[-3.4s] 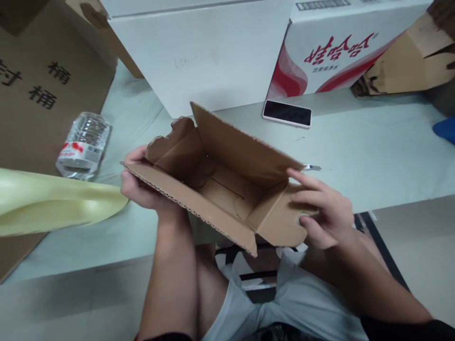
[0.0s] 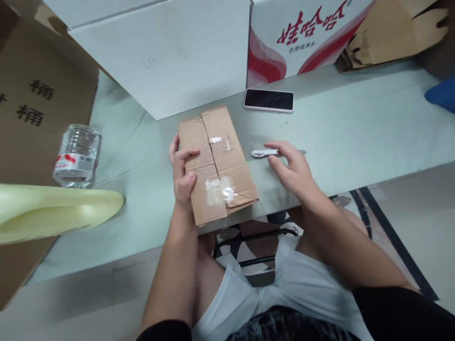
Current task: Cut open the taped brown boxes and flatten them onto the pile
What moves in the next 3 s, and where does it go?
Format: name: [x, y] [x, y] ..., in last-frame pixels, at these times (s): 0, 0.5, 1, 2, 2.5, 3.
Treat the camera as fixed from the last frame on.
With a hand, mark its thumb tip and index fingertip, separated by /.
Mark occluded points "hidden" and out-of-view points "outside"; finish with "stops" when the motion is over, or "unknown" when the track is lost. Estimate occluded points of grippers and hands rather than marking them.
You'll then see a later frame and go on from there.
brown taped cardboard box: [216, 164] [220, 162] [227, 158] [226, 158] [228, 158] [208, 148]
white utility knife: [276, 152] [307, 116] [324, 195] [316, 191] [336, 194] [275, 143]
left hand: [193, 177]/[194, 154] [200, 174]/[200, 155] [211, 174]/[209, 153] [211, 174]/[210, 154] [210, 173]/[209, 153] [184, 161]/[184, 145]
right hand: [269, 157]/[258, 147] [296, 136]/[292, 130] [269, 194]/[276, 186] [267, 194]/[271, 183] [303, 199]/[300, 189] [279, 156]/[274, 144]

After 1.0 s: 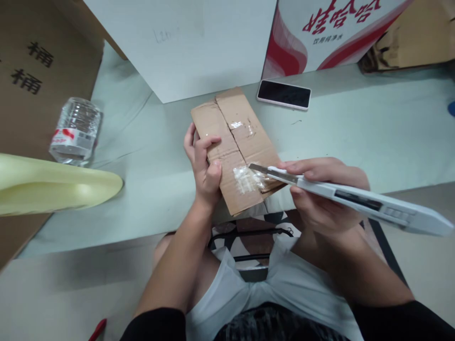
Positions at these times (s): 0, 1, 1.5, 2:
brown taped cardboard box: [237, 150] [236, 149] [238, 149] [217, 137]
white utility knife: [353, 198] [343, 193] [369, 199] [286, 140]
left hand: [218, 165]/[218, 142] [219, 164]/[219, 143] [218, 164]/[218, 142] [191, 148]/[191, 131]
right hand: [283, 191]/[294, 183] [280, 191]/[289, 180] [327, 200]/[324, 189] [288, 154]/[284, 141]

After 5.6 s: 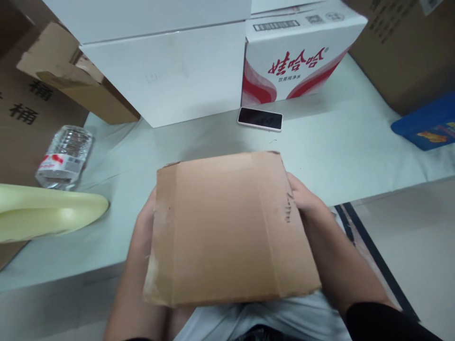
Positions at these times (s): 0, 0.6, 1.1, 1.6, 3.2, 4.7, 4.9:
brown taped cardboard box: hidden [244, 232] [229, 194] [237, 140] hidden [351, 82] [351, 82]
brown taped box with torn patch: [84, 81] [84, 81] [84, 81] [84, 81] [84, 81] hidden [37, 102]

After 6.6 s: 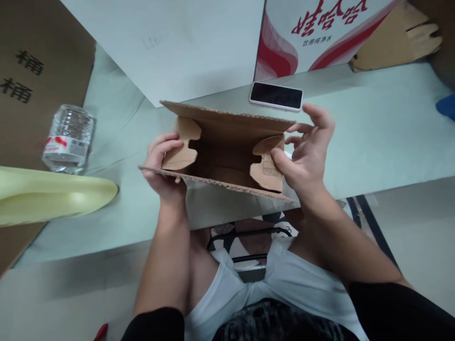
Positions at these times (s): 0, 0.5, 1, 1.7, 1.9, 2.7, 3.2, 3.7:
brown taped box with torn patch: [226, 152] [227, 156] [201, 104] [231, 135] [234, 136] [233, 139] [231, 140] [225, 140]
white utility knife: [272, 150] [272, 150] [272, 150] [272, 150] [272, 150] [352, 96] [357, 150] [316, 177]
left hand: [139, 169]/[184, 146] [176, 152]/[183, 141] [159, 137]/[181, 150] [197, 169]/[195, 140] [211, 174]/[220, 151] [208, 176]/[218, 150] [211, 179]/[219, 149] [212, 178]/[221, 150]
right hand: [271, 148]/[290, 112] [282, 160]/[258, 143] [260, 174]/[236, 142] [255, 174]/[238, 155] [256, 170]/[241, 157] [327, 111]/[315, 106] [313, 160]/[329, 134] [262, 179]/[278, 165]

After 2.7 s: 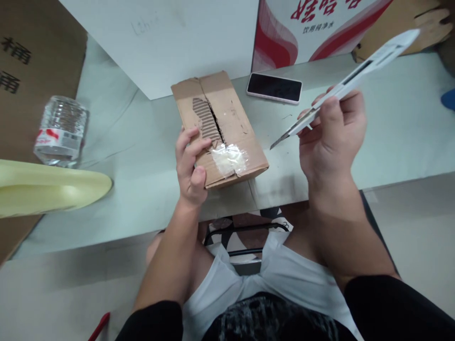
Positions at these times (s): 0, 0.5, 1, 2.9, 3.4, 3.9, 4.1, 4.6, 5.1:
white utility knife: [348, 85] [353, 136] [309, 166] hidden hidden [336, 172] [337, 168] [313, 126] [299, 100]
left hand: [199, 170]/[210, 144] [202, 173]/[211, 142] [203, 172]/[212, 143] [203, 172]/[214, 145] [205, 172]/[215, 144] [205, 172]/[216, 143] [205, 173]/[217, 144] [204, 173]/[216, 144] [227, 212]/[189, 143]
right hand: [322, 101]/[311, 97] [300, 150]/[317, 122] [250, 172]/[264, 156] unknown

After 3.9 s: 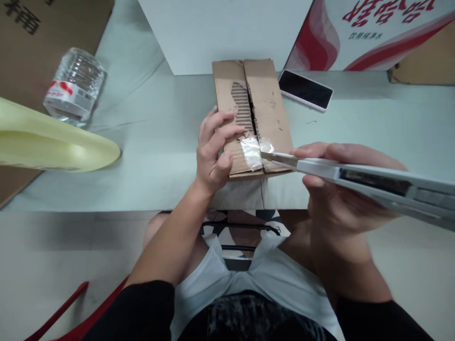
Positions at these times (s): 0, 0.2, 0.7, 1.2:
white utility knife: [370, 183] [370, 179] [349, 129] [339, 103]
left hand: [232, 157]/[244, 131] [232, 157]/[245, 132] [232, 157]/[244, 132] [244, 203]/[223, 123]

